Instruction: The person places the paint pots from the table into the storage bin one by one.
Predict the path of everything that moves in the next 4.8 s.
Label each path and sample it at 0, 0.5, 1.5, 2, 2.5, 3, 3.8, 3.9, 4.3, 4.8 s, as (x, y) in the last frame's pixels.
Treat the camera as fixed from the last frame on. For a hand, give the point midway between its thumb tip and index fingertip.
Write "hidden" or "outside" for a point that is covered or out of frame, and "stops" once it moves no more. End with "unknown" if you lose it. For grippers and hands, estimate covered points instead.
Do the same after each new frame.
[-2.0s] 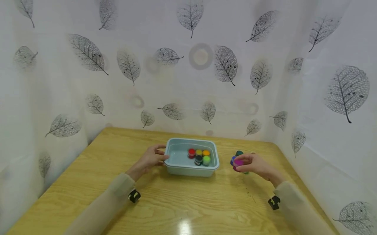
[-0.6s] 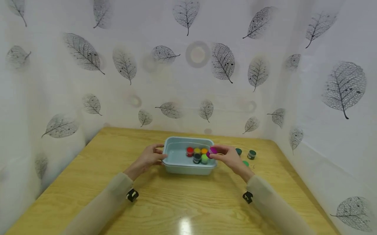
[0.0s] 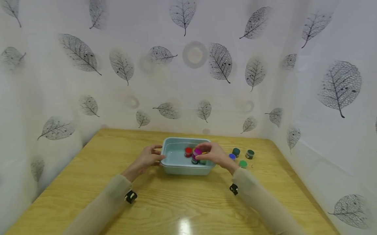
magenta paint pot: (197, 154) (191, 154) (188, 157) stops
right hand: (195, 154) (190, 153) (186, 158) (187, 158) (185, 158) (186, 156) (192, 147) (194, 147) (206, 146) (219, 146)

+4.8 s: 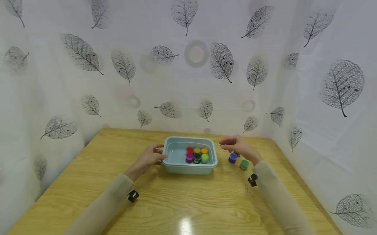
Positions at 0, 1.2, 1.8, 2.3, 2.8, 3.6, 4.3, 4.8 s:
green paint pot: (244, 164) (244, 164) (243, 165) (243, 164) (240, 165) (221, 158) (211, 151) (200, 149)
right hand: (220, 145) (241, 157) (243, 165) (242, 165) (239, 165) (220, 158) (210, 152) (198, 150)

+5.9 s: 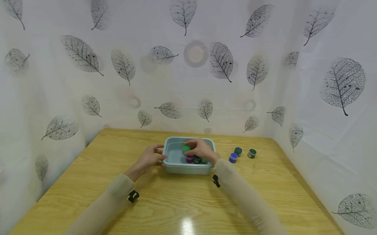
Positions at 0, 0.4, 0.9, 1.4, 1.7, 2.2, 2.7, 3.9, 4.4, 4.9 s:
right hand: (184, 150) (182, 150) (181, 150) (181, 151) (181, 151) (182, 151) (182, 151) (203, 144) (212, 146) (225, 149)

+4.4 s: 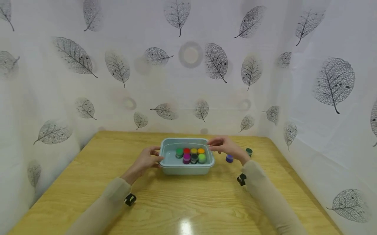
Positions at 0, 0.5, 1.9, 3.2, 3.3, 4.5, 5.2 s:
blue paint pot: (229, 159) (229, 159) (230, 159) (220, 151) (218, 150) (196, 154) (187, 155)
right hand: (209, 147) (221, 149) (229, 158) (217, 151) (216, 150) (193, 154) (184, 155)

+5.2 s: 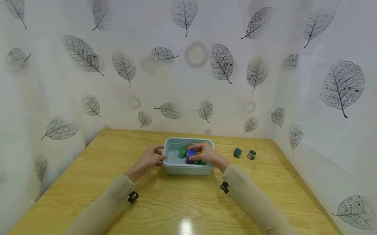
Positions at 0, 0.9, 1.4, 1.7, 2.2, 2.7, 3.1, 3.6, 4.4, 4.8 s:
blue paint pot: (191, 155) (182, 157) stops
right hand: (188, 155) (179, 157) (180, 158) (180, 158) (179, 157) (180, 157) (183, 151) (191, 146) (217, 142) (227, 144)

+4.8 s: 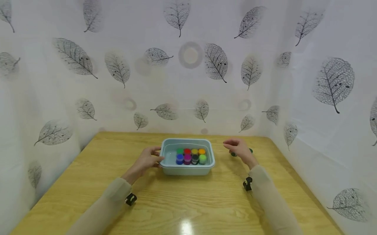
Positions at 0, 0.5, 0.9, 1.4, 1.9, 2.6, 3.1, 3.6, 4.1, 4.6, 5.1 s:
dark teal paint pot: (233, 153) (233, 153) (234, 151) (233, 153) (232, 154) (224, 151) (219, 148) (206, 149) (194, 151) (186, 152) (181, 152)
right hand: (224, 143) (233, 145) (233, 148) (232, 150) (230, 152) (223, 150) (218, 148) (204, 148) (191, 151) (183, 152) (178, 152)

